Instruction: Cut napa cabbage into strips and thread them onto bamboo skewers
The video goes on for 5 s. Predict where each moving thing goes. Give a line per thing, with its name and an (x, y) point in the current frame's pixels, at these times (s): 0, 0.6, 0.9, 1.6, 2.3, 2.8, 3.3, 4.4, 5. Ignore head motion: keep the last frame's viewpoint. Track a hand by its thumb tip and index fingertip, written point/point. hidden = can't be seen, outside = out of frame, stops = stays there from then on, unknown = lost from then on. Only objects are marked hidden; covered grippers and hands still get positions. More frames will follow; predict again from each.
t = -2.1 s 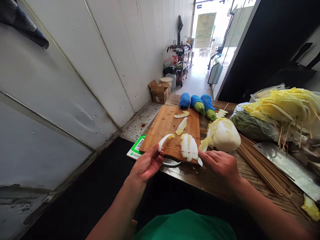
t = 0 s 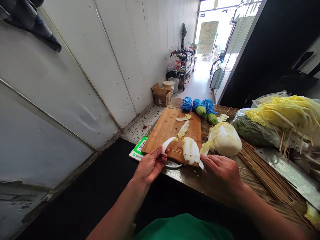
bamboo skewer with cabbage strips: (191, 151) (191, 152) (191, 152) (191, 152) (190, 149) (190, 149) (231, 126) (231, 128) (193, 145)
curved white cabbage strip: (167, 143) (168, 143) (168, 142) (171, 144) (180, 146) (182, 143) (222, 118) (220, 122) (187, 143)
pale leafy cabbage strip: (183, 129) (183, 129) (183, 129) (183, 129) (183, 129) (183, 129) (186, 127) (169, 126) (169, 136)
left hand: (162, 148)/(164, 148) (165, 149)/(166, 150) (165, 149)/(166, 150) (169, 150)/(169, 152) (175, 145)/(180, 153) (186, 151)/(189, 152) (189, 127)/(182, 128) (193, 135)/(187, 133) (170, 144)/(164, 137)
right hand: (206, 162)/(200, 157) (207, 163)/(201, 158) (206, 162)/(201, 158) (206, 162)/(201, 157) (203, 160)/(198, 155) (202, 165)/(196, 158) (240, 140)/(236, 136) (238, 139)/(236, 135) (205, 154)/(207, 157)

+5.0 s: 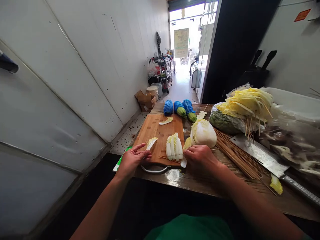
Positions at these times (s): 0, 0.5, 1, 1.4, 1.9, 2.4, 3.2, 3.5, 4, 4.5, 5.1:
bamboo skewer with cabbage strips: (174, 147) (173, 147) (172, 147) (172, 147) (171, 148) (171, 148) (172, 148) (172, 148) (180, 135) (180, 135) (184, 134)
pale leafy cabbage strip: (151, 143) (153, 145) (154, 141) (155, 141) (154, 142) (154, 142) (156, 142) (161, 143) (169, 131) hidden hidden
left hand: (151, 151)/(146, 145) (150, 157)/(150, 149) (150, 150)/(152, 149) (149, 151)/(152, 149) (149, 150)/(152, 149) (150, 151)/(152, 150) (155, 151)/(156, 150) (161, 150)/(162, 152) (152, 142)/(154, 141) (178, 138)/(177, 126) (175, 131)/(173, 135)
right hand: (186, 154)/(188, 156) (187, 154)/(185, 156) (185, 155)/(182, 155) (186, 155)/(182, 154) (185, 155)/(182, 155) (186, 155)/(183, 156) (186, 156)/(182, 156) (186, 156)/(182, 154) (196, 142)/(192, 140) (198, 138)/(193, 141) (199, 134)/(195, 139)

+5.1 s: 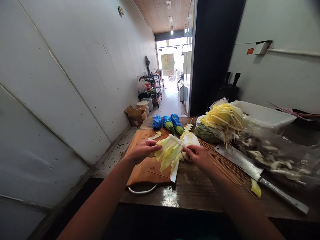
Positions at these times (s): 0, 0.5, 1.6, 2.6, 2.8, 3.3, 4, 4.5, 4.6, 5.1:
bamboo skewer with cabbage strips: (170, 149) (168, 152) (167, 156) (180, 135) (179, 136) (173, 142) (177, 138) (178, 138) (179, 142) (133, 172)
pale leafy cabbage strip: hidden hidden hidden (176, 128) (175, 128) (168, 135) (173, 130) (173, 131) (166, 135) (121, 161)
small yellow-tipped cabbage strip: (155, 136) (155, 136) (155, 136) (155, 136) (155, 136) (156, 136) (153, 149) (154, 153) stops
left hand: (162, 147)/(161, 151) (164, 145)/(167, 141) (167, 144)/(168, 143) (151, 141)/(150, 138) (151, 142)/(151, 141) (153, 141)/(152, 140) (146, 155)/(145, 153) (148, 153)/(146, 155) (145, 154)/(151, 154) (119, 178)/(124, 169)
right hand: (184, 149)/(181, 153) (182, 151)/(180, 156) (181, 152)/(181, 158) (194, 142)/(190, 142) (193, 142)/(190, 142) (187, 145)/(185, 148) (192, 144)/(189, 144) (192, 146)/(189, 146) (186, 154)/(184, 151) (155, 199)/(146, 191)

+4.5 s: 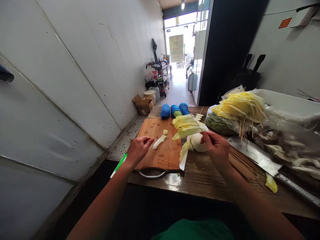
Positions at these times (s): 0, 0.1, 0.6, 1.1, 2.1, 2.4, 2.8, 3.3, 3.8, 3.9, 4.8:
bamboo skewer with cabbage strips: (189, 127) (190, 131) (143, 158) (131, 185) (137, 179) (137, 179) (137, 180) (138, 182) (139, 179) (139, 179) (141, 177)
pale leafy cabbage strip: (183, 120) (176, 124) (130, 147) (126, 175) (133, 168) (132, 168) (132, 168) (133, 168) (133, 166) (133, 166) (136, 164)
left hand: (156, 141)/(154, 143) (154, 142)/(159, 142) (129, 163)/(133, 155) (119, 193)/(120, 188) (125, 179)/(125, 177) (120, 178)/(127, 175) (126, 182)/(131, 176) (127, 182)/(130, 177) (127, 184)/(130, 181) (128, 184)/(131, 181) (134, 181)/(136, 178)
right hand: (204, 135)/(200, 136) (197, 143)/(194, 141) (164, 185)/(155, 177) (133, 228)/(132, 226) (131, 205)/(137, 215) (132, 204)/(137, 215) (132, 203)/(137, 215) (132, 208)/(135, 220) (134, 203)/(136, 215) stops

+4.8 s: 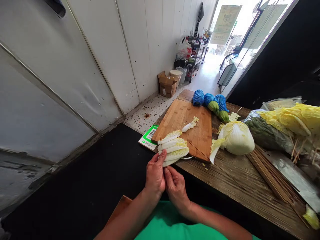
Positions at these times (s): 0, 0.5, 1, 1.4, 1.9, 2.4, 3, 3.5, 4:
bamboo skewer with cabbage strips: (174, 151) (175, 151) (174, 152) (174, 152) (176, 147) (176, 144) (174, 144) (175, 148) (177, 147)
left hand: (167, 151)/(167, 149) (162, 146)/(165, 144) (163, 143)/(161, 143) (162, 143)/(161, 143) (163, 142)/(165, 139) (170, 154)/(170, 154) (167, 150)/(167, 148) (167, 154)/(167, 150) (170, 154)/(168, 151)
right hand: (166, 170)/(162, 178) (166, 170)/(167, 180) (166, 172)/(169, 183) (165, 173)/(168, 185) (169, 165)/(169, 176) (169, 162)/(169, 172) (168, 160)/(165, 170) (172, 157)/(172, 160) (171, 156)/(167, 161)

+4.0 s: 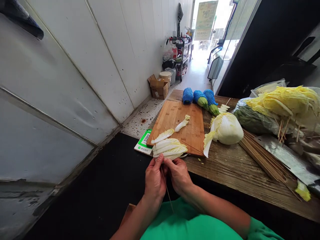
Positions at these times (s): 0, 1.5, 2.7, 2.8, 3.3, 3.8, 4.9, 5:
bamboo skewer with cabbage strips: (170, 149) (168, 148) (211, 128) (215, 127) (206, 122) (138, 173) (151, 171) (151, 171)
pale leafy cabbage strip: (163, 136) (158, 136) (182, 122) (181, 119) (189, 123) (197, 127) stops
left hand: (164, 156)/(162, 153) (160, 150)/(160, 144) (199, 104)/(199, 102) (195, 98)/(194, 96) (185, 126)/(191, 121) (124, 176)/(130, 167) (137, 169)/(144, 163) (137, 168)/(144, 163)
right hand: (164, 158)/(162, 163) (166, 175)/(158, 173) (251, 127)/(240, 135) (257, 126)/(246, 132) (212, 156)/(203, 152) (134, 200)/(140, 213) (143, 198)/(148, 212) (143, 198)/(148, 212)

